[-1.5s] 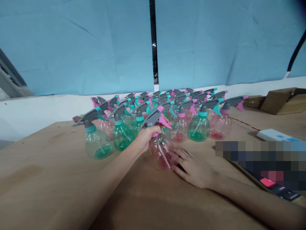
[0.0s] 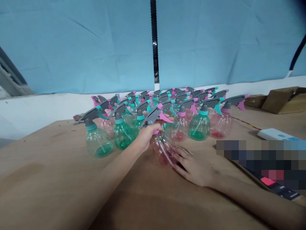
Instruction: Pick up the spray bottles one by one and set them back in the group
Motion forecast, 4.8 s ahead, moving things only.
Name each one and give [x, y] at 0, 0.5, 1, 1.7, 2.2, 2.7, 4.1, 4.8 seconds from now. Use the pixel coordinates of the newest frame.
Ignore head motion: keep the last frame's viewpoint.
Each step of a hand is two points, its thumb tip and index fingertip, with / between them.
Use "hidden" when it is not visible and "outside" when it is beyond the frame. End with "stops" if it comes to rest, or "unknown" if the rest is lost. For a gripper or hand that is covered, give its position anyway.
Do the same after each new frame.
pink spray bottle: [162, 144] [161, 143] [161, 144] [151, 146] [143, 139] [143, 132] [143, 125] [143, 125]
left hand: [163, 128]/[169, 118] [162, 129]/[167, 124] [163, 129]/[169, 121] [158, 135]/[162, 133] [149, 152]/[132, 129] [144, 157]/[154, 142] [165, 169]/[170, 154] unknown

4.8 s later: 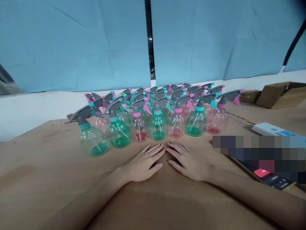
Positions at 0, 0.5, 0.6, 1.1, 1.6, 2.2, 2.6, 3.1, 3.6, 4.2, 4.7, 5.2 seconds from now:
green spray bottle: hidden hidden hidden hidden hidden hidden hidden [154, 98] [156, 79] [158, 142] [157, 146] [156, 147]

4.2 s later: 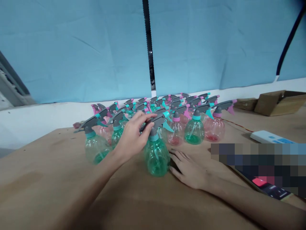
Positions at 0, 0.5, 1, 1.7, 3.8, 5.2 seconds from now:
green spray bottle: [157, 149] [156, 153] [155, 155] [155, 155] hidden [157, 131]
left hand: [152, 123]/[159, 117] [162, 138]/[156, 127] [160, 142]/[170, 132] [159, 138]/[168, 130] unknown

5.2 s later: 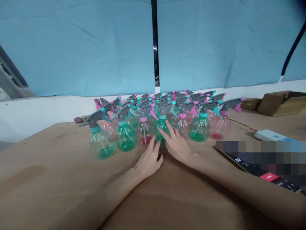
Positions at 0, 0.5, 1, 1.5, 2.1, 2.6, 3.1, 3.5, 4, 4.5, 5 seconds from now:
green spray bottle: hidden hidden hidden hidden hidden [183, 102] [196, 51] [173, 146] [171, 146] [173, 149] [171, 156]
left hand: [161, 155]/[161, 141] [162, 155]/[164, 150] [166, 163]/[167, 151] [166, 163]/[167, 152] [166, 163]/[168, 153] [165, 163]/[167, 153] [165, 163]/[167, 153] [154, 156]/[160, 142] [152, 159]/[160, 143] [160, 152]/[162, 144] [182, 148]/[192, 135]
right hand: [171, 141]/[158, 129] [170, 153]/[162, 140] [176, 165]/[167, 154] [175, 165]/[166, 155] [184, 93]/[181, 86] [181, 96]/[182, 97] [223, 12]/outside [181, 125]/[175, 119] [185, 130]/[186, 110] [177, 176]/[170, 142] [179, 182]/[167, 145]

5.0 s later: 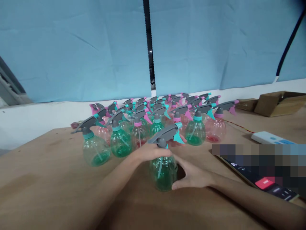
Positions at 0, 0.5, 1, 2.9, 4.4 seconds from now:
green spray bottle: [164, 163] [160, 158] [160, 159] [158, 158] [172, 163]
left hand: [174, 155]/[184, 142] [156, 141]/[164, 129] [159, 142]/[167, 132] [155, 140]/[162, 130] [166, 172]/[166, 149]
right hand: [173, 191]/[161, 151] [176, 187]/[165, 152] [171, 180]/[162, 158] [173, 176]/[164, 162] [168, 160]/[167, 151]

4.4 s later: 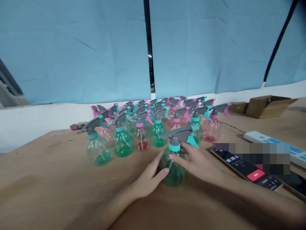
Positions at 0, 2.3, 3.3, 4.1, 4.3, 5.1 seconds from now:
green spray bottle: [174, 160] [179, 109] hidden hidden hidden hidden
right hand: [171, 156]/[169, 149] [171, 106]/[175, 105] [173, 112]/[170, 109] [169, 147]/[161, 136] [167, 182]/[160, 161] [169, 179]/[162, 161]

